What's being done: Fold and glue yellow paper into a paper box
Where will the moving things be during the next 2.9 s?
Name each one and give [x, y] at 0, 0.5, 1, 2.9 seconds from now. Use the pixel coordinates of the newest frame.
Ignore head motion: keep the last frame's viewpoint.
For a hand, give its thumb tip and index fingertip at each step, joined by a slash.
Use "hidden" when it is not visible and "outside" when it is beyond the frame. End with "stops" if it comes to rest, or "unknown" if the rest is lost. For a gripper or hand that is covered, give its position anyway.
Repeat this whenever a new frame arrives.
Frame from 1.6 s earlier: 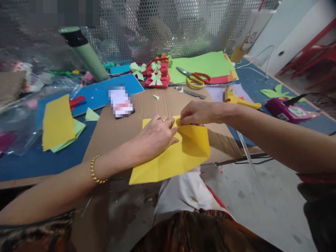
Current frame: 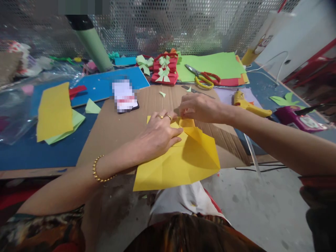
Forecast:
creased yellow paper sheet: [176, 155] [174, 158] [167, 155] [176, 158]
right hand: [182, 114]/[182, 119] [214, 101]/[205, 108] [252, 107]/[251, 106] unknown

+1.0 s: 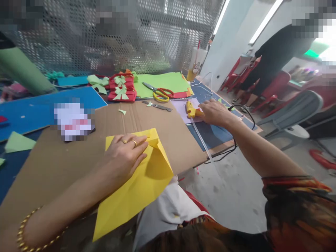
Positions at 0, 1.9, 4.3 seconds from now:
creased yellow paper sheet: [135, 176] [145, 176] [144, 178]

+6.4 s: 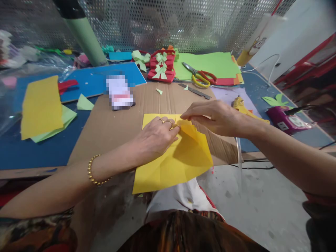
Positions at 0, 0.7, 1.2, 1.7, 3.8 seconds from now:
creased yellow paper sheet: [171, 155] [174, 145] [174, 145] [169, 142] [168, 150]
left hand: [176, 135]/[174, 133] [167, 130]/[174, 128] [140, 121]/[142, 116] [150, 124]/[147, 123] [161, 131]/[169, 122]
right hand: [192, 117]/[180, 124] [190, 126]/[182, 131] [192, 130]/[188, 137] [189, 129]/[183, 134] unknown

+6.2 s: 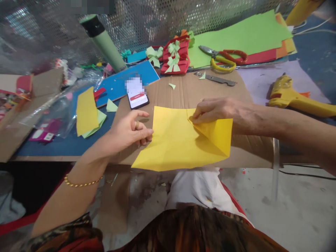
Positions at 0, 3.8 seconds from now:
left hand: [157, 132]/[150, 111] [159, 129]/[163, 131]

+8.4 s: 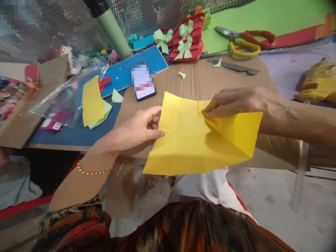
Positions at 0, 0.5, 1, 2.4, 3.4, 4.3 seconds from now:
creased yellow paper sheet: [194, 138] [196, 135] [194, 136] [187, 122] [185, 127] [176, 123]
left hand: [169, 134]/[174, 121] [170, 132]/[173, 121] [169, 121]/[158, 128] [180, 91]/[170, 99] [174, 94]/[166, 102] [177, 95]/[170, 102]

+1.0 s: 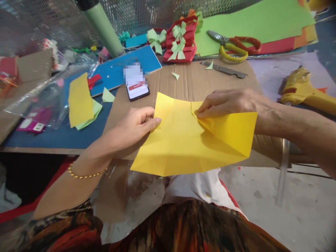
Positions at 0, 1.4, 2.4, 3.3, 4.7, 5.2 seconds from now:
creased yellow paper sheet: [188, 137] [180, 123] [179, 128] [170, 124] [180, 119] [184, 125]
left hand: [163, 122]/[151, 129] [173, 92]/[164, 100] [168, 95]/[159, 102] [171, 96]/[164, 103] [156, 86]/[149, 97] [150, 111]/[145, 115]
right hand: [209, 119]/[199, 123] [229, 132]/[224, 135] [230, 143]/[221, 139] [228, 127]/[234, 137] [218, 139]/[215, 142] [233, 134]/[231, 139]

